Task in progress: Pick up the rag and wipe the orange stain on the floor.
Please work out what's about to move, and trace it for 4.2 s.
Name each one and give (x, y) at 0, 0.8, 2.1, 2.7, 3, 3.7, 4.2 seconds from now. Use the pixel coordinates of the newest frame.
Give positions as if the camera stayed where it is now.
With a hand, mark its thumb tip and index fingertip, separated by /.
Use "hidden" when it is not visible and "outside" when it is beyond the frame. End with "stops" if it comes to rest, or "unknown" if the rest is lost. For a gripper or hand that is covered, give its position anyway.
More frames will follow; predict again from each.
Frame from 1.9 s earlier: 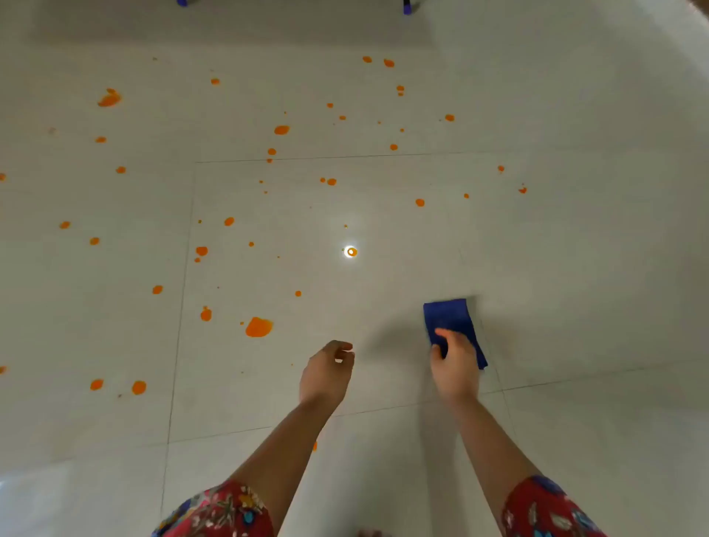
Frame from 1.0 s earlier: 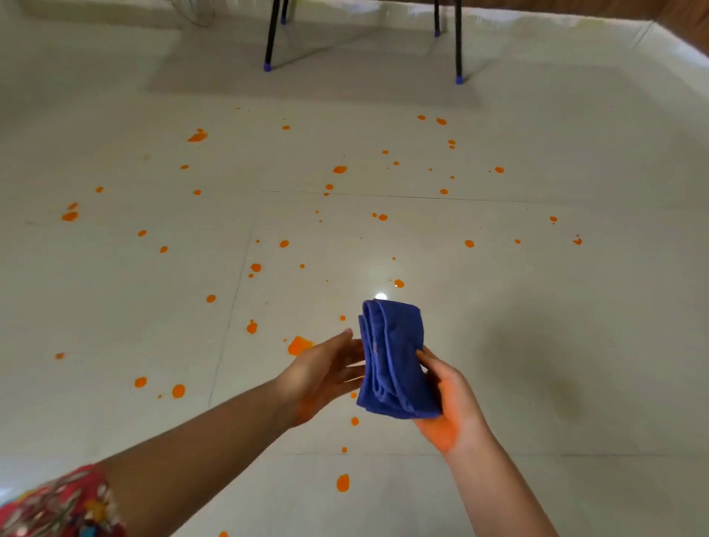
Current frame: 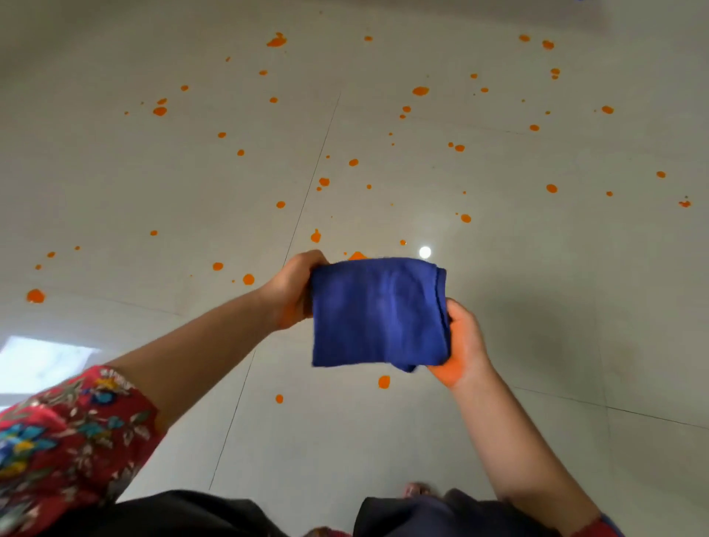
blue rag: (380, 313) (322, 407) (357, 392) (432, 345) (460, 363) (387, 329) (361, 349)
left hand: (335, 262)/(341, 277) (234, 406)/(221, 359) (295, 387)/(269, 330) (319, 379)/(295, 319) (319, 380)/(295, 319) (314, 371)/(296, 319) (264, 349)/(229, 306)
right hand: (425, 290)/(413, 292) (315, 409)/(306, 383) (328, 403)/(313, 373) (405, 340)/(400, 312) (431, 364)/(419, 333) (360, 330)/(351, 304) (334, 357)/(317, 332)

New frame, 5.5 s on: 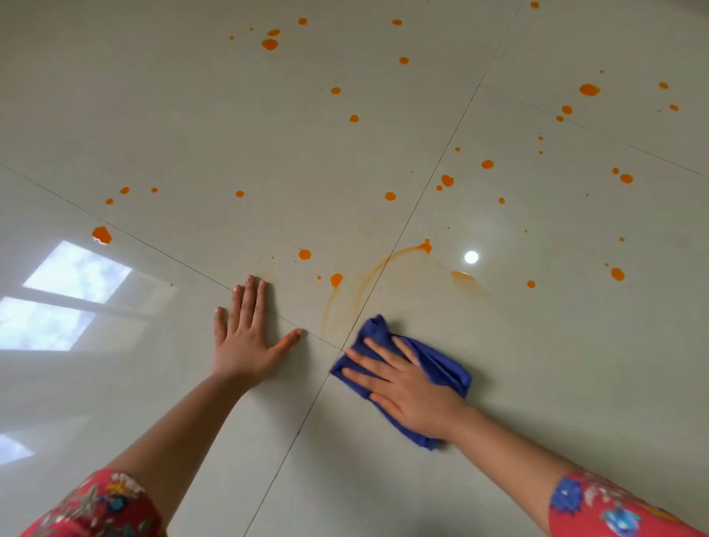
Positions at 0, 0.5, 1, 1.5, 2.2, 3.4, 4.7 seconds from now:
blue rag: (401, 380) (451, 380) (414, 327) (384, 326) (324, 343) (278, 289) (155, 257)
left hand: (296, 328)/(257, 280) (305, 357)/(292, 300) (288, 308)/(273, 261) (268, 295)/(252, 243) (246, 307)/(227, 258) (137, 278)/(106, 246) (76, 255)/(69, 226)
right hand: (371, 389)/(347, 361) (425, 386)/(398, 360) (398, 302)/(378, 278) (361, 310)/(337, 287) (294, 346)/(284, 309) (253, 311)/(227, 288) (120, 258)/(118, 230)

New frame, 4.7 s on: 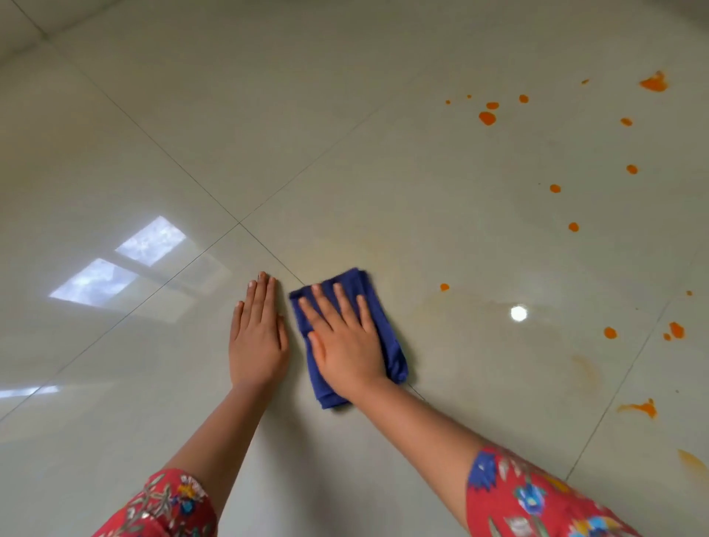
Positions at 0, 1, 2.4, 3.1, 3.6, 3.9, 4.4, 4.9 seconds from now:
blue rag: (348, 338) (439, 319) (463, 316) (517, 397) (499, 436) (622, 439) (648, 491) (708, 479)
left hand: (275, 318)/(269, 280) (372, 302)/(368, 267) (369, 304)/(365, 269) (400, 315)/(403, 279) (453, 351)/(455, 317) (507, 393)/(506, 349) (575, 366)/(582, 325) (573, 366)/(569, 328)
right hand: (316, 331)/(314, 295) (418, 304)/(415, 272) (437, 302)/(437, 271) (480, 384)/(476, 344) (463, 425)/(453, 384) (593, 428)/(588, 380) (602, 482)/(602, 432) (675, 464)/(662, 420)

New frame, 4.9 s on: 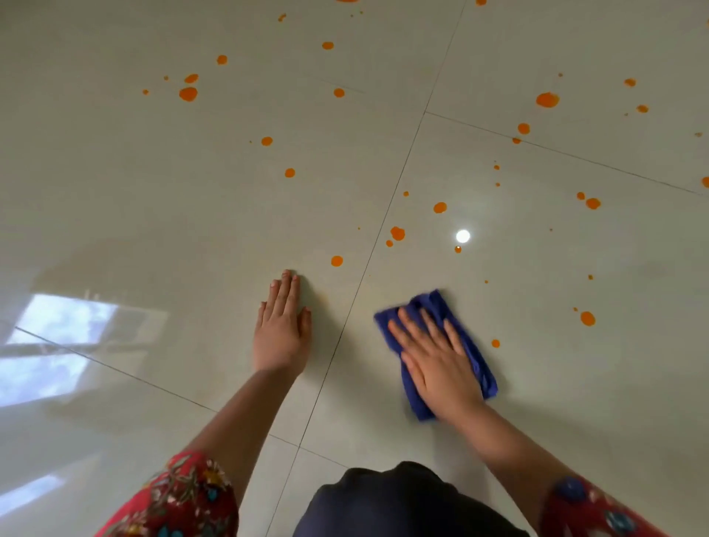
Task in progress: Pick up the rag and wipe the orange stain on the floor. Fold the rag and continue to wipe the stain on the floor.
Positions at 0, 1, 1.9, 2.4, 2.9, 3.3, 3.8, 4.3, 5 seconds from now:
blue rag: (435, 354) (356, 317) (441, 319) (398, 312) (399, 338) (393, 345) (419, 354) (436, 257) (417, 341)
left hand: (301, 306)/(292, 273) (294, 306)/(284, 276) (326, 315)/(310, 274) (328, 312)/(310, 271) (357, 281)/(365, 267) (351, 288)/(358, 277) (410, 288)/(394, 297) (374, 177)/(362, 206) (368, 317)/(389, 287)
right hand: (409, 353)/(397, 319) (325, 319)/(319, 288) (417, 306)/(429, 277) (363, 313)/(363, 279) (409, 314)/(416, 319) (387, 324)/(390, 330) (428, 323)/(445, 328) (482, 284)/(482, 273) (442, 322)/(449, 309)

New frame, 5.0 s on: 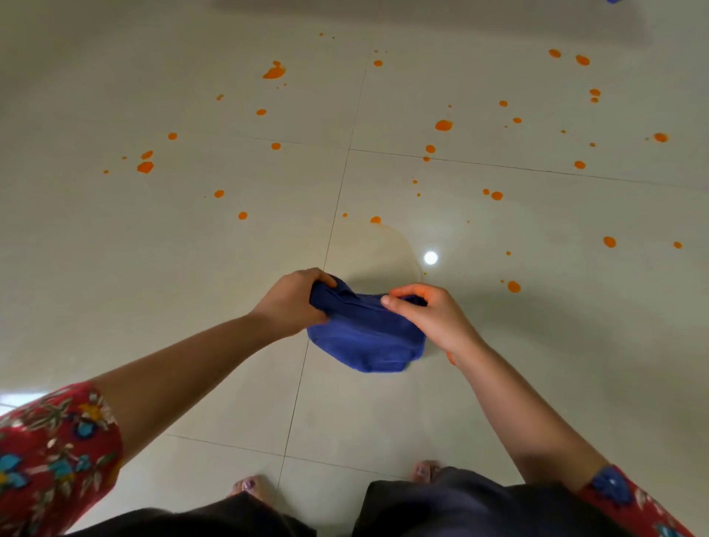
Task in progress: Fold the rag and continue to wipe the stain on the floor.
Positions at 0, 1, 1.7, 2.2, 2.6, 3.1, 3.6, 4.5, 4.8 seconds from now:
blue rag: (367, 327) (452, 358) (474, 353) (475, 319) (513, 344) (547, 332) (524, 303) (428, 280) (423, 259)
left hand: (322, 315)/(336, 287) (374, 291)/(371, 268) (366, 314)/(361, 284) (367, 307)/(362, 284) (396, 298)/(389, 267) (418, 309)/(406, 272) (409, 311)/(410, 270) (332, 298)/(328, 257) (312, 280)/(301, 239)
right hand: (382, 304)/(388, 295) (441, 320)/(469, 312) (432, 345)/(429, 316) (442, 307)/(442, 283) (473, 332)/(476, 304) (515, 311)/(523, 289) (498, 281)/(507, 261) (409, 302)/(407, 270) (392, 271)/(399, 240)

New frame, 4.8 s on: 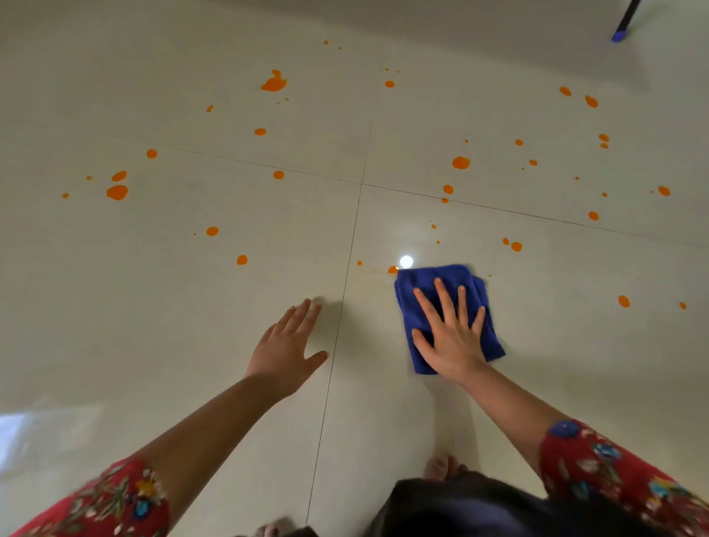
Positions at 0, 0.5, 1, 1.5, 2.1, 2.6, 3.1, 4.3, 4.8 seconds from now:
blue rag: (446, 319) (425, 286) (391, 270) (349, 273) (400, 331) (426, 329) (395, 307) (236, 257) (225, 214)
left hand: (328, 346)/(315, 296) (303, 346)/(291, 299) (292, 343)/(272, 297) (268, 330)/(244, 293) (304, 332)/(287, 289) (314, 337)/(301, 295) (280, 319)/(273, 277) (160, 249)/(152, 227) (117, 235)/(103, 215)
right hand: (413, 331)/(418, 293) (397, 280)/(396, 258) (360, 269)/(359, 245) (318, 283)/(310, 256) (374, 351)/(355, 325) (400, 341)/(381, 319) (377, 326)/(360, 309) (205, 267)/(192, 245) (194, 219)/(192, 197)

